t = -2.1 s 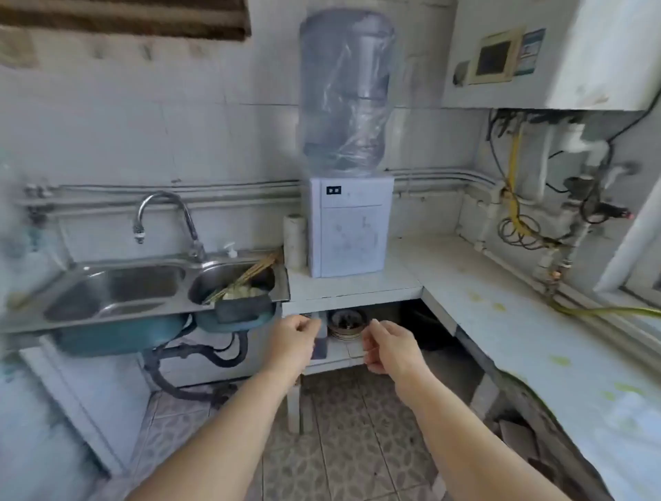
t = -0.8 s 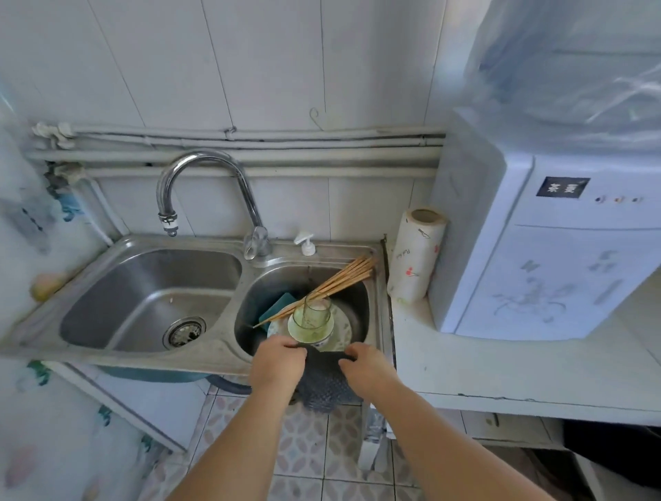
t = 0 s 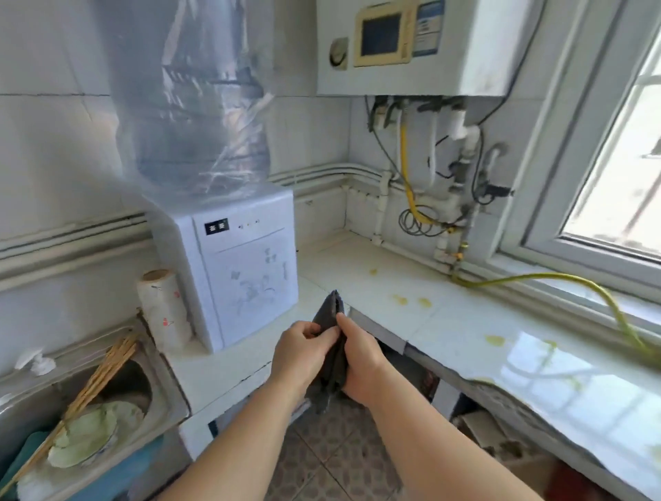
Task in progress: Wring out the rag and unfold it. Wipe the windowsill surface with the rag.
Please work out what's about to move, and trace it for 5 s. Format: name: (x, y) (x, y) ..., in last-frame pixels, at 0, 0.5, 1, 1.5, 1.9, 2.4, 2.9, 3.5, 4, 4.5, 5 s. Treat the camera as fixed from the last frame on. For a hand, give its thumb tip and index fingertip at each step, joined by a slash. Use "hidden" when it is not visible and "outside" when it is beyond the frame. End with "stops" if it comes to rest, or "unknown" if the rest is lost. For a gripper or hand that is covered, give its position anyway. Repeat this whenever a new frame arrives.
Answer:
dark gray scalloped rag: (332, 347) outside outside outside outside hidden hidden hidden hidden hidden hidden
left hand: (339, 325)/(329, 330) outside outside outside outside unknown
right hand: (335, 317)/(312, 331) outside outside outside outside unknown

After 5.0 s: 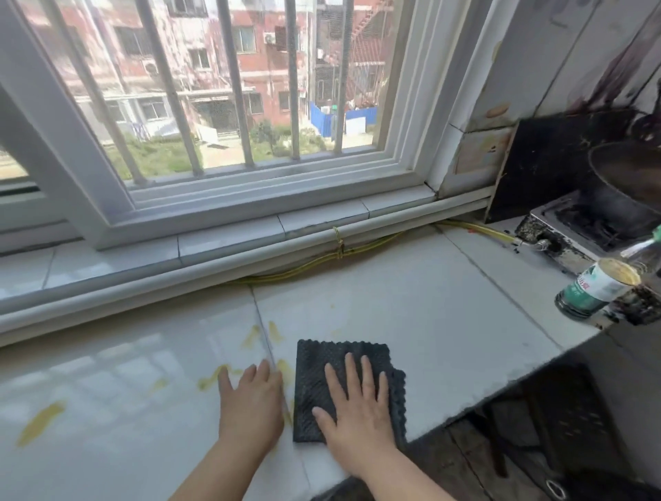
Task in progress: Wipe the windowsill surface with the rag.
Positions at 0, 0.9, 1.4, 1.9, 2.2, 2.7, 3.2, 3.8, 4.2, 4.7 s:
dark gray scalloped rag: (348, 393) (407, 310) (413, 320) (424, 350) (357, 388) (379, 368) (320, 420) (350, 386) (292, 360) (247, 350)
left hand: (268, 397)/(277, 375) (268, 389)/(275, 374) (266, 390)/(275, 377) (266, 390)/(277, 390) (256, 368)/(265, 351) (177, 434)/(185, 408) (177, 462)/(190, 429) (161, 460)/(179, 463) (182, 429)/(196, 426) (177, 414)/(192, 410)
right hand: (317, 410)/(333, 361) (382, 314)/(396, 291) (388, 329)/(394, 300) (395, 357)/(404, 324) (327, 405)/(333, 358) (346, 378)/(356, 340) (283, 432)/(302, 385) (315, 394)/(335, 357) (264, 372)/(271, 334) (218, 369)/(219, 332)

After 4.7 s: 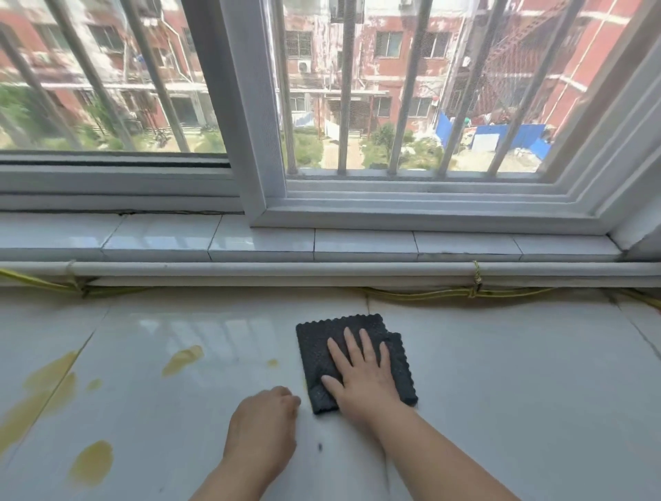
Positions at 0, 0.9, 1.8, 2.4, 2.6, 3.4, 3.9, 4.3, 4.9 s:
dark gray scalloped rag: (354, 364) (374, 402) (393, 469) (326, 473) (420, 455) (323, 343) (307, 372) (257, 458) (170, 484)
left hand: (286, 406)/(296, 405) (249, 414)/(248, 370) (244, 421)/(248, 376) (247, 423)/(249, 378) (246, 421)/(248, 382) (244, 403)/(245, 386) (218, 408)/(235, 391) (140, 406)/(161, 398) (100, 408)/(131, 406)
right hand: (324, 373)/(331, 335) (338, 397)/(363, 361) (351, 453)/(390, 420) (284, 480)/(313, 425) (384, 441)/(411, 406) (289, 346)/(303, 314) (278, 382)/(287, 344) (208, 452)/(262, 404) outside/(160, 465)

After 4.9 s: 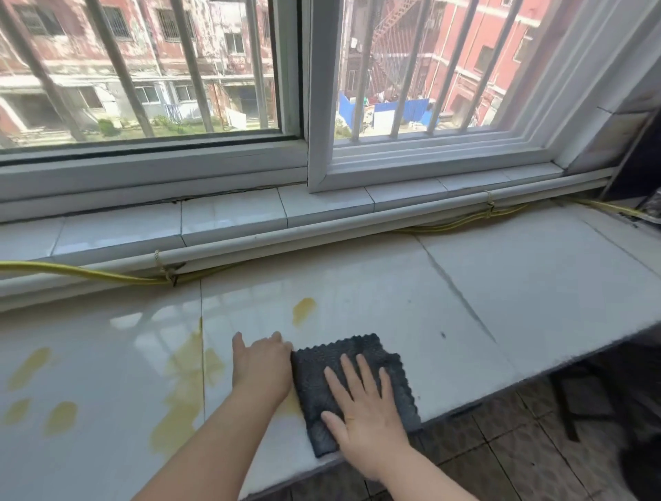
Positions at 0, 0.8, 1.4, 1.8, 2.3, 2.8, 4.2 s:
dark gray scalloped rag: (353, 393) (437, 328) (369, 279) (354, 269) (380, 271) (402, 323) (255, 435)
left hand: (272, 357)/(287, 353) (271, 358)/(282, 356) (254, 359)/(262, 344) (246, 351)/(257, 344) (253, 356)/(262, 347) (250, 367)/(259, 346) (135, 440)/(163, 401)
right hand: (324, 420)/(329, 389) (407, 323)/(426, 303) (342, 279)/(356, 260) (331, 274)/(335, 253) (356, 276)/(361, 256) (375, 329)/(382, 300) (215, 453)/(237, 398)

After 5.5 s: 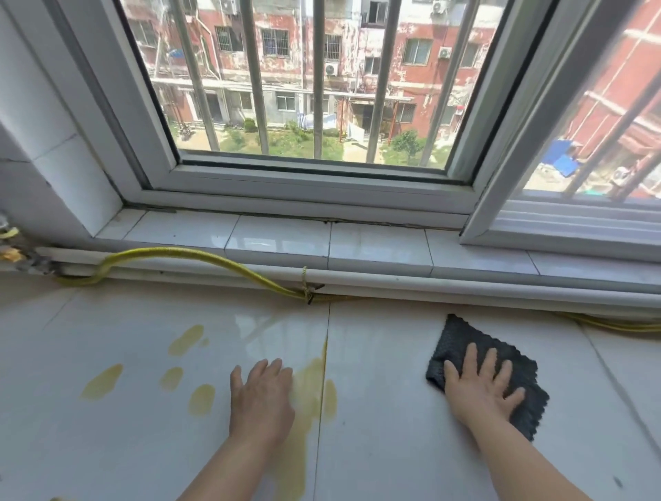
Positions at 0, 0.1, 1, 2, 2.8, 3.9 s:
dark gray scalloped rag: (486, 375) (441, 374) (318, 483) (318, 463) (391, 352) (220, 424)
left hand: (271, 392)/(289, 367) (262, 392)/(282, 361) (169, 435)/(209, 398) (190, 418)/(221, 389) (210, 373)/(232, 346) (94, 408)/(129, 381)
right hand: (449, 362)/(473, 344) (406, 365)/(429, 342) (284, 475)/(318, 431) (285, 455)/(312, 410) (360, 341)/(385, 322) (185, 427)/(216, 383)

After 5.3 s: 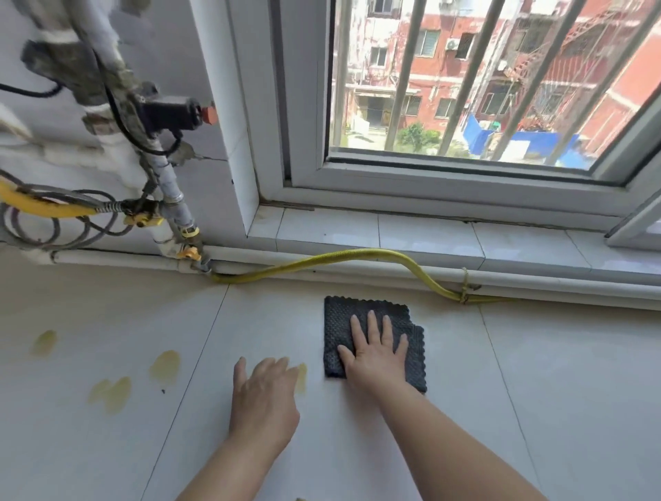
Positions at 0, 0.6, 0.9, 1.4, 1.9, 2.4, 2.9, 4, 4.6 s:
dark gray scalloped rag: (374, 342) (365, 358) (502, 376) (323, 415) (278, 458) (259, 469) (407, 384) (350, 342) (237, 360)
left hand: (281, 410)/(297, 393) (301, 352)/(312, 339) (307, 365)/(318, 347) (215, 417)/(243, 402) (189, 427)/(222, 415) (180, 425)/(213, 409) (150, 424)/(193, 378) (120, 403)/(142, 369) (1, 425)/(23, 383)
right hand: (341, 342)/(356, 313) (334, 367)/(343, 330) (466, 367)/(483, 343) (283, 423)/(302, 376) (232, 468)/(264, 411) outside/(236, 461) (370, 367)/(402, 352) (315, 342)/(335, 315) (200, 361)/(230, 329)

